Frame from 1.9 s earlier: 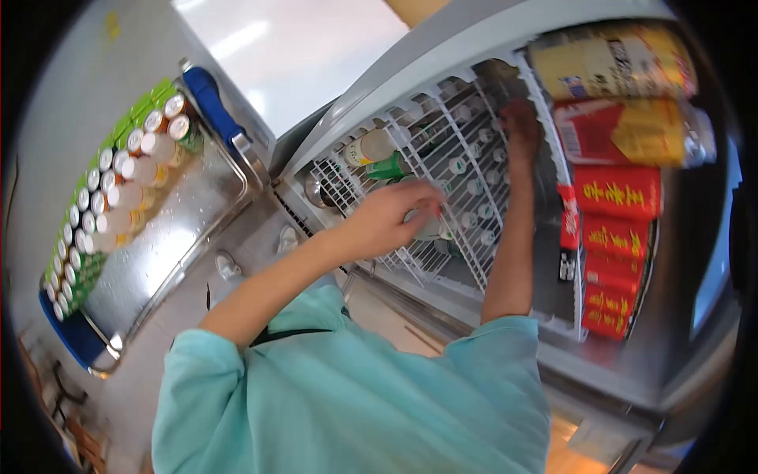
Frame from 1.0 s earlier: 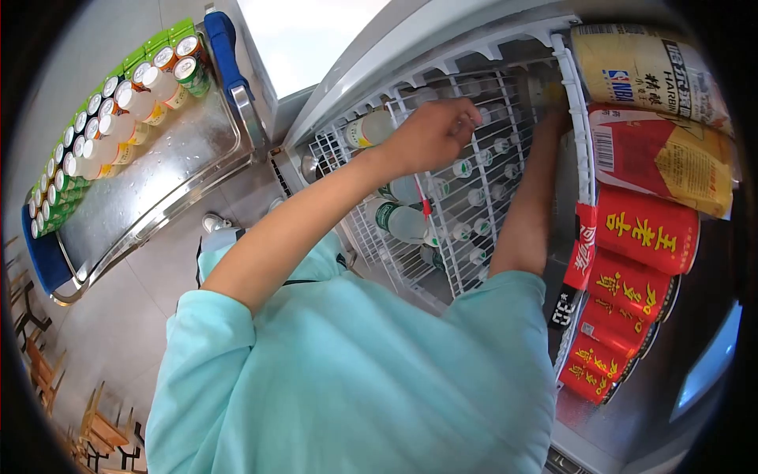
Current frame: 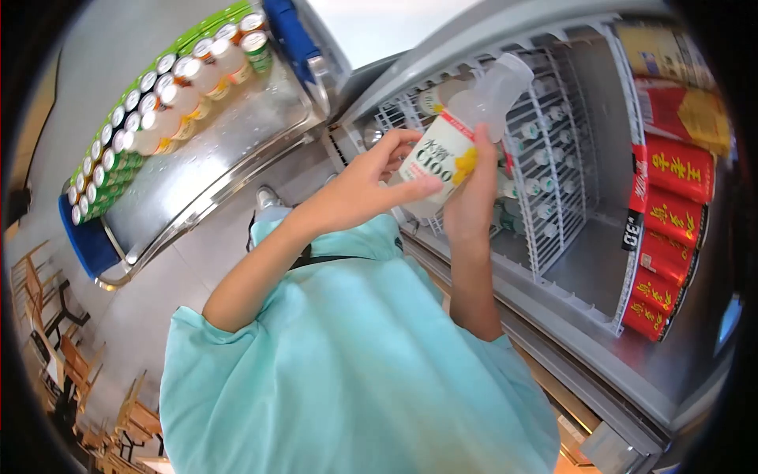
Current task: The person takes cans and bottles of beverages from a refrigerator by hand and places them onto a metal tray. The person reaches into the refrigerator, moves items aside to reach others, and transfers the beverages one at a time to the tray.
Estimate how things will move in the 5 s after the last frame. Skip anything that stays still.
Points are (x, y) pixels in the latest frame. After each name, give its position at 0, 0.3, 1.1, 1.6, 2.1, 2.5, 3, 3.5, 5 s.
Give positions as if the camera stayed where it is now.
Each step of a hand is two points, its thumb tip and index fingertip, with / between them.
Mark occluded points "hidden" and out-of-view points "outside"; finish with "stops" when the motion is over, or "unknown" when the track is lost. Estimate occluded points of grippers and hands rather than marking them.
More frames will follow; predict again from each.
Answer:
cloudy C100 drink bottle with white cap: (462, 136) (270, 144) (134, 217) (117, 178) (126, 160) stops
left hand: (438, 183)/(426, 142) (293, 207)/(278, 156) (167, 213)/(146, 202) (142, 167)/(124, 164) (143, 161)/(129, 158) (160, 184)/(152, 183) (216, 219)/(184, 203) (213, 221)/(182, 202) (232, 54)/(229, 36)
right hand: (476, 128)/(466, 116) (269, 158)/(291, 122) (134, 221)/(124, 202) (124, 174)/(111, 162) (253, 179)/(257, 169) (355, 210)/(356, 214) (359, 188)/(359, 189) (361, 191)/(361, 190) (367, 194)/(366, 197)

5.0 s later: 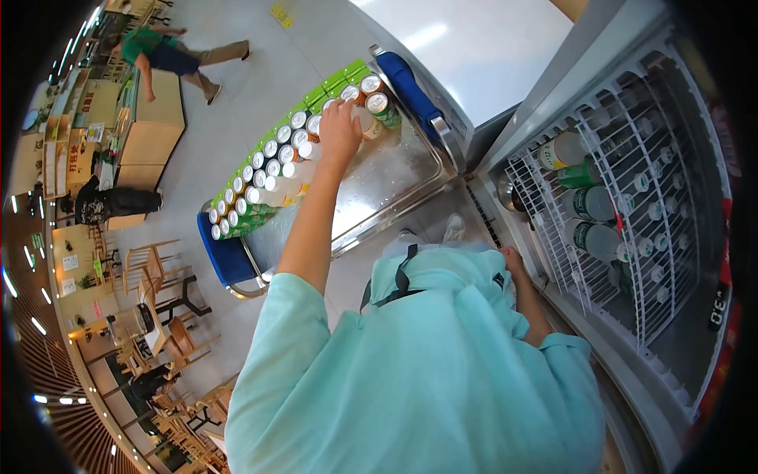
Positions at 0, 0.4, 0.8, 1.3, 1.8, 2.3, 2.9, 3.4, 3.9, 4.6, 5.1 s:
cloudy C100 drink bottle with white cap: (365, 123) (363, 121) (377, 134) (372, 163) (394, 183) (415, 207) (490, 232) (645, 174) (671, 104) (675, 98) hidden
left hand: (358, 117)/(352, 101) (355, 122)/(353, 100) (370, 144)/(367, 124) (368, 165)/(357, 146) (391, 188)/(373, 156) (404, 218)/(391, 176) (460, 251)/(467, 205) (614, 206)/(612, 144) (678, 153)/(672, 111) (670, 119)/(665, 100) (662, 128)/(662, 111)
right hand: (498, 249)/(498, 251) (499, 256)/(498, 260) (493, 232)/(493, 232) (469, 196)/(468, 190) (390, 205)/(396, 162) (399, 212)/(415, 185) (447, 251)/(474, 214) (622, 195)/(652, 161) (685, 110)/(693, 103) (674, 74)/(678, 78) (673, 59)/(682, 63)

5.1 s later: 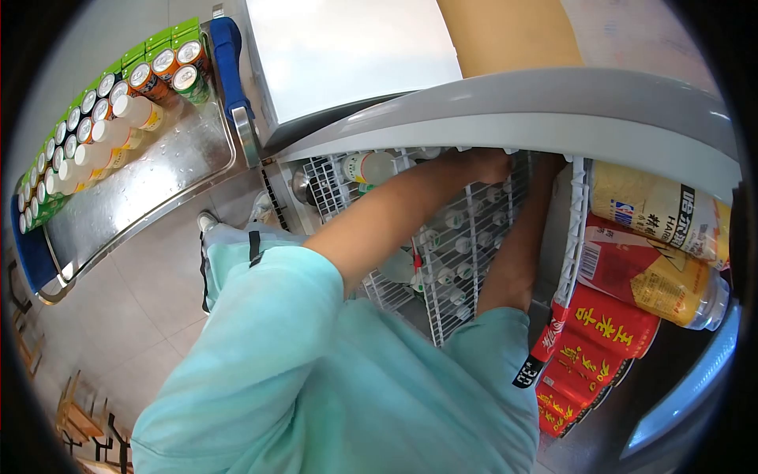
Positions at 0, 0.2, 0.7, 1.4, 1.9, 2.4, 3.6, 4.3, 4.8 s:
cloudy C100 drink bottle with white cap: (139, 113) (139, 113) (139, 113) (139, 113) (139, 113) (138, 117) (138, 194) (353, 310) (520, 201)
left hand: (501, 171)/(508, 155) (497, 190)/(506, 175) (274, 214)/(286, 201) (160, 308)/(164, 311) (134, 206)/(136, 197) (154, 136)/(135, 127) (152, 214)/(143, 184) (319, 290)/(365, 255) (459, 222)/(498, 192)
right hand: (552, 118)/(561, 124) (552, 112)/(563, 118) (553, 124)/(569, 129) (468, 219)/(476, 207) (160, 185)/(161, 171) (128, 130)/(138, 92) (120, 218)/(129, 174) (313, 293)/(397, 290) (493, 200)/(522, 190)

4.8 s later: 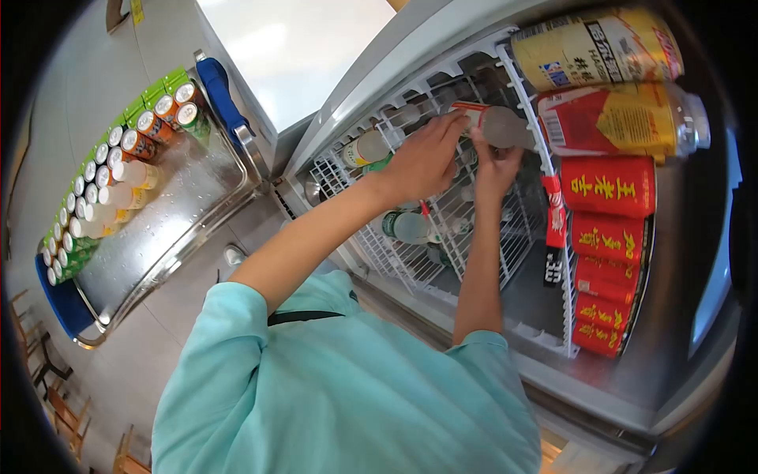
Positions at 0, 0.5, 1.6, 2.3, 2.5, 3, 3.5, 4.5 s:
cloudy C100 drink bottle with white cap: (494, 126) (493, 82) hidden hidden hidden hidden hidden hidden
cloudy C100 drink bottle with white cap: (136, 174) (136, 174) (136, 174) (136, 174) (137, 175) (152, 185) (173, 213) (470, 185)
left hand: (448, 160)/(469, 120) (481, 128)/(491, 97) (316, 175)/(324, 154) (170, 193)/(155, 190) (165, 182)/(148, 183) (172, 195)/(157, 190) (192, 208)/(177, 185) (436, 181)/(450, 131)
right hand: (471, 133)/(497, 120) (495, 76)/(500, 78) (495, 111)/(506, 104) (155, 200)/(150, 180) (130, 189)/(129, 161) (133, 200)/(136, 178) (162, 224)/(155, 189) (436, 184)/(495, 162)

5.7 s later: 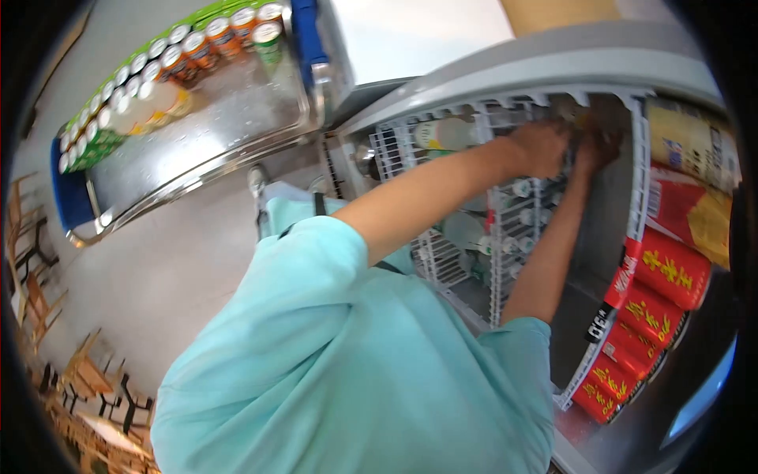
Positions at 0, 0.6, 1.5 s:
left hand: (556, 156)/(565, 134) (303, 103)/(321, 90) (170, 130)/(164, 130)
right hand: (586, 111)/(607, 119) (569, 164)/(577, 154) (162, 119)/(167, 91)

